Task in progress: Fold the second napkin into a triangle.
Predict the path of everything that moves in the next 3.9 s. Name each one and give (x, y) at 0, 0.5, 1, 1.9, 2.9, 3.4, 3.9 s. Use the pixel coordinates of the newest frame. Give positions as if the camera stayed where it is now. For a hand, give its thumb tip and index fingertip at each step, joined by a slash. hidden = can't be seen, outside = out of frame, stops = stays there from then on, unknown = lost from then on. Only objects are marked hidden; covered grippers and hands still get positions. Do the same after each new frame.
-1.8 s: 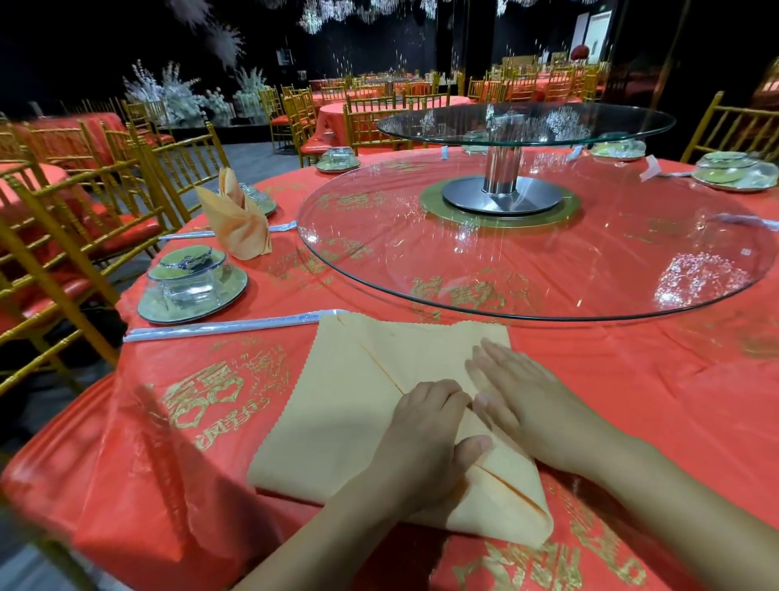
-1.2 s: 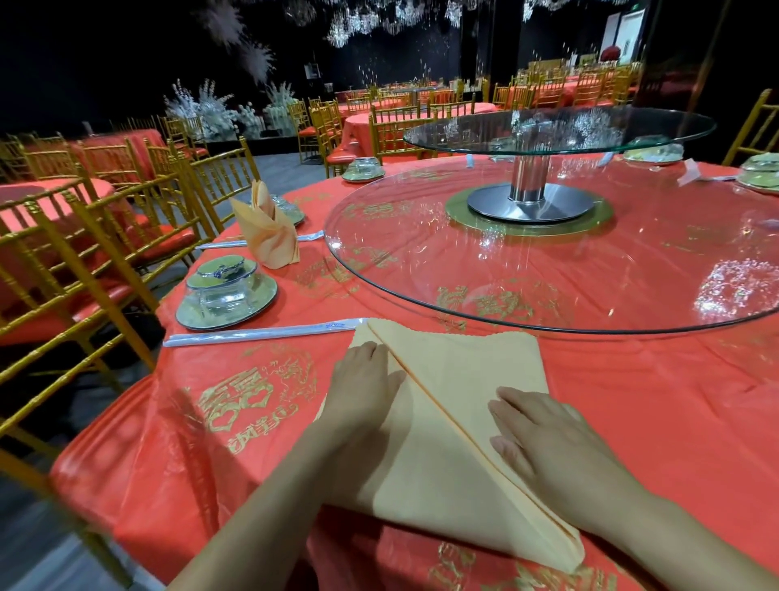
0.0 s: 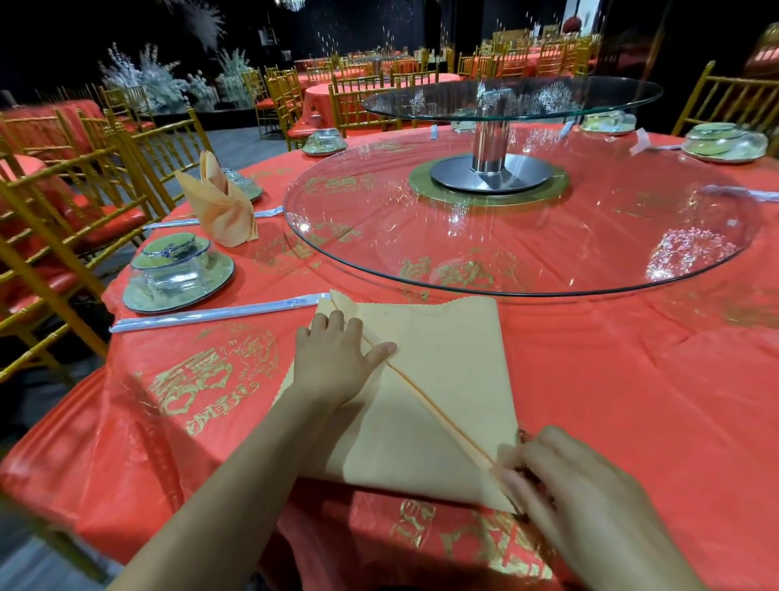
left hand: (390, 341)/(352, 327) (389, 339)/(351, 329) (390, 340)/(352, 327) (345, 314)/(347, 304) (320, 304)/(315, 300) (328, 301)/(318, 296) (328, 292)/(319, 284)
right hand: (495, 473)/(506, 470) (487, 479)/(509, 488) (490, 527)/(514, 494) (372, 343)/(377, 340) (345, 310)/(338, 304) (344, 309)/(334, 302) (345, 309)/(341, 292)

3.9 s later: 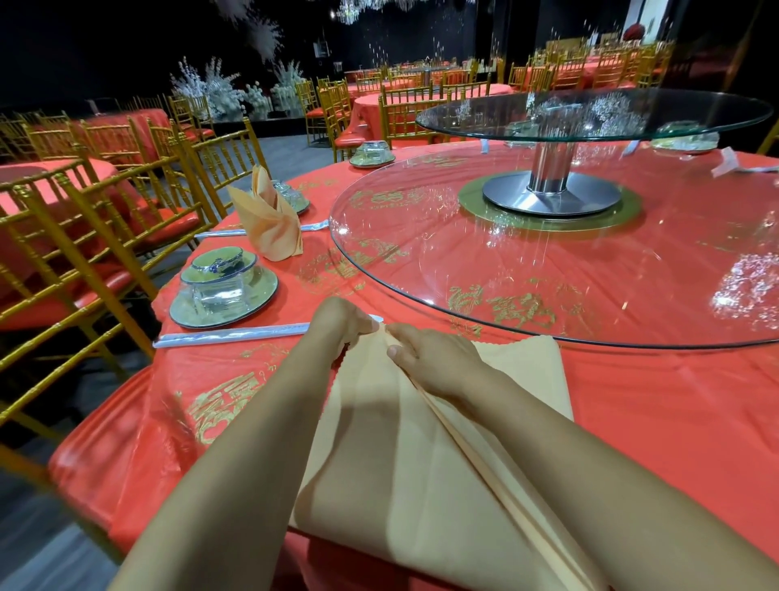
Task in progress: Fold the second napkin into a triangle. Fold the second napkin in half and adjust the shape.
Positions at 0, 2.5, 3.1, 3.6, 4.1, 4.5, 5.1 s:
pale yellow cloth napkin: (433, 448) (612, 362) (517, 407) (508, 418) (515, 412) (523, 412) (523, 413)
left hand: (372, 320)/(363, 310) (424, 284)/(412, 239) (543, 486)/(528, 476) (540, 456)/(521, 453) (542, 475)/(525, 430) (542, 466)/(527, 422) (375, 345)/(378, 340)
right hand: (390, 343)/(386, 322) (618, 44)/(639, 53) (526, 266)/(537, 275) (515, 299)/(524, 258) (625, 475)/(610, 374) (537, 452)/(516, 403) (513, 444)/(496, 432)

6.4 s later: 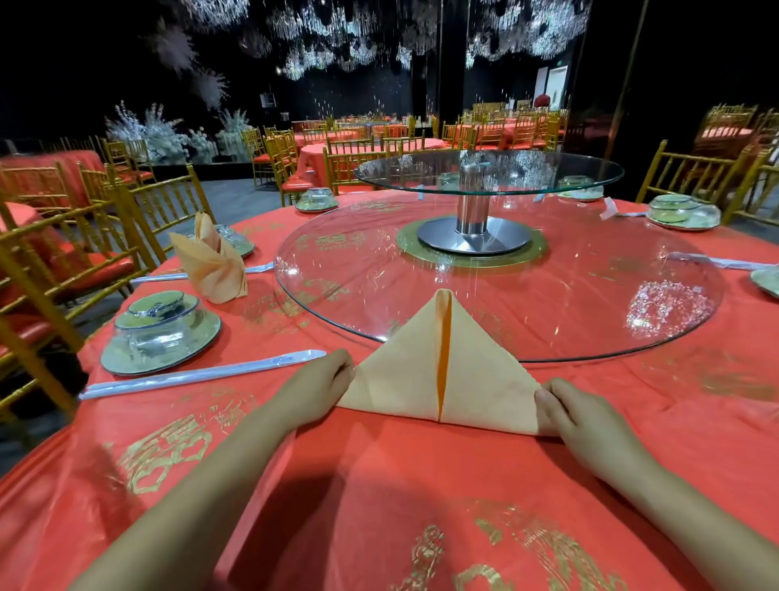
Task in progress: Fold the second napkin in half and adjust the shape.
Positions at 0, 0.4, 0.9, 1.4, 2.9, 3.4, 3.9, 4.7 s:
pale yellow cloth napkin: (443, 378) (447, 378) (445, 377) (440, 404) (422, 476) (416, 478) (414, 467) (396, 469)
left hand: (351, 369)/(350, 379) (359, 355)/(354, 363) (392, 362)/(373, 371) (382, 381)/(371, 376) (441, 487)/(454, 434) (462, 513)/(464, 446) (462, 512)/(463, 446) (415, 438)/(430, 402)
right hand: (532, 392)/(551, 416) (533, 381)/(536, 389) (512, 372)/(529, 374) (503, 396)/(531, 401) (521, 470)/(563, 492) (598, 553)/(533, 472) (728, 428)/(712, 418) (442, 428)/(467, 437)

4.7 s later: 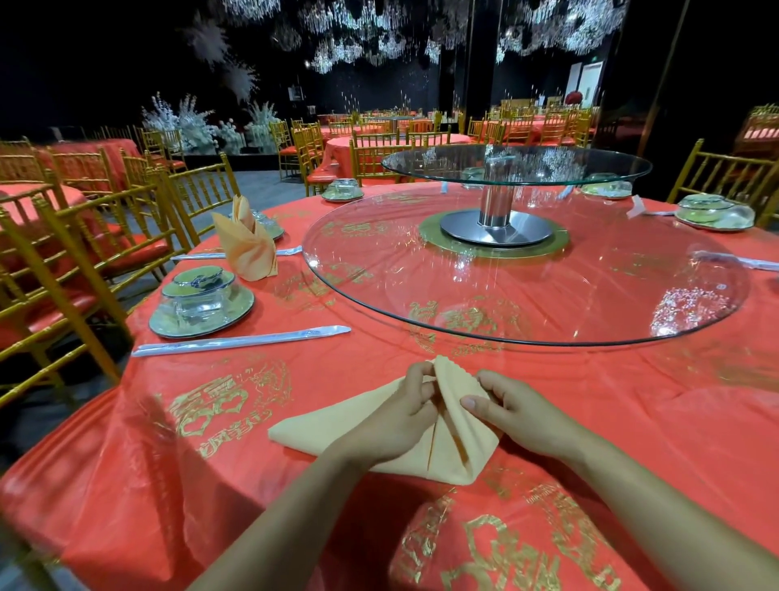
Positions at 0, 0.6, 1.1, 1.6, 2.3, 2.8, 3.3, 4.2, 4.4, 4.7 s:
left hand: (433, 405)/(448, 374) (444, 390)/(439, 379) (415, 430)/(415, 413) (402, 444)/(421, 420) (402, 501)/(449, 482) (401, 492)/(441, 466) (393, 497)/(431, 470) (315, 436)/(261, 413) (314, 424)/(276, 420) (365, 439)/(342, 433)
right hand: (459, 397)/(482, 406) (452, 416)/(452, 415) (445, 419)/(452, 423) (424, 425)/(436, 406) (466, 392)/(456, 389) (444, 465)/(431, 463) (441, 473)/(450, 421) (405, 508)/(409, 475) (425, 537)/(393, 443) (422, 533)/(389, 445)

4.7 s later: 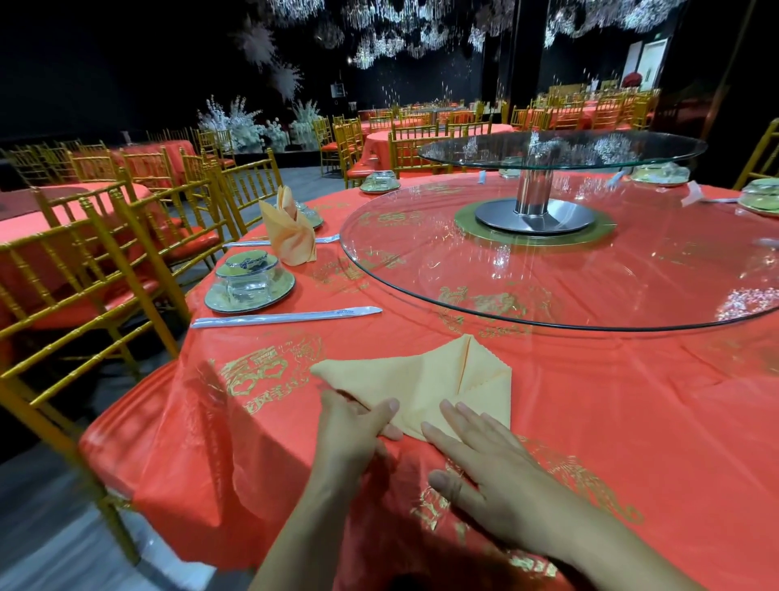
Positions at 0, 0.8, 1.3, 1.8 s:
pale yellow cloth napkin: (433, 388) (463, 398) stops
left hand: (391, 406)/(371, 401) (419, 408)/(426, 403) (421, 422)/(431, 411) (420, 428)/(428, 422)
right hand: (437, 481)/(412, 410) (462, 388)/(474, 390) (476, 428)/(479, 404) (492, 434)/(498, 428)

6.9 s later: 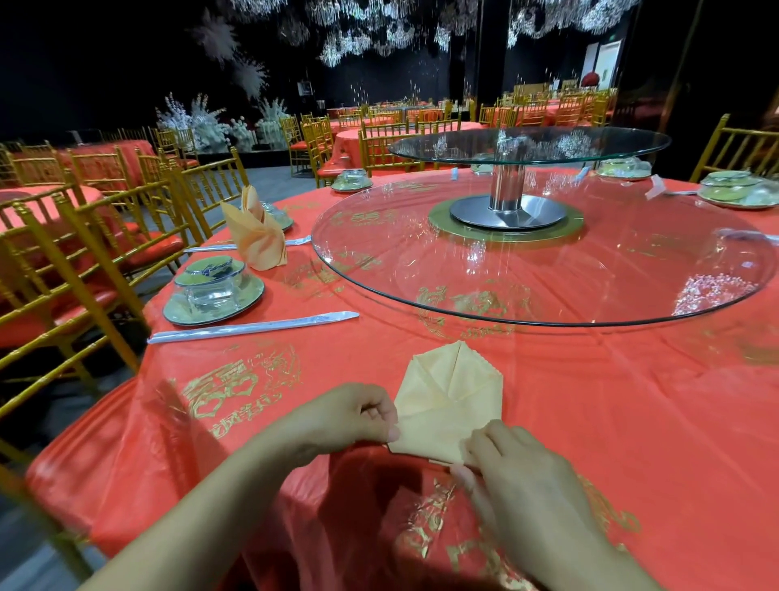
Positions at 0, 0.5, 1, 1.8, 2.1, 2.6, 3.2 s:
left hand: (394, 433)/(393, 428) (400, 440)/(414, 418) (399, 438)/(401, 429) (430, 446)/(418, 436) (435, 427)/(422, 414) (436, 420)/(430, 372) (442, 416)/(443, 373)
right hand: (457, 466)/(474, 469) (449, 470)/(464, 448) (469, 478)/(467, 459) (446, 449)/(462, 472) (459, 425)/(449, 414) (478, 426)/(455, 370) (444, 384)/(438, 345)

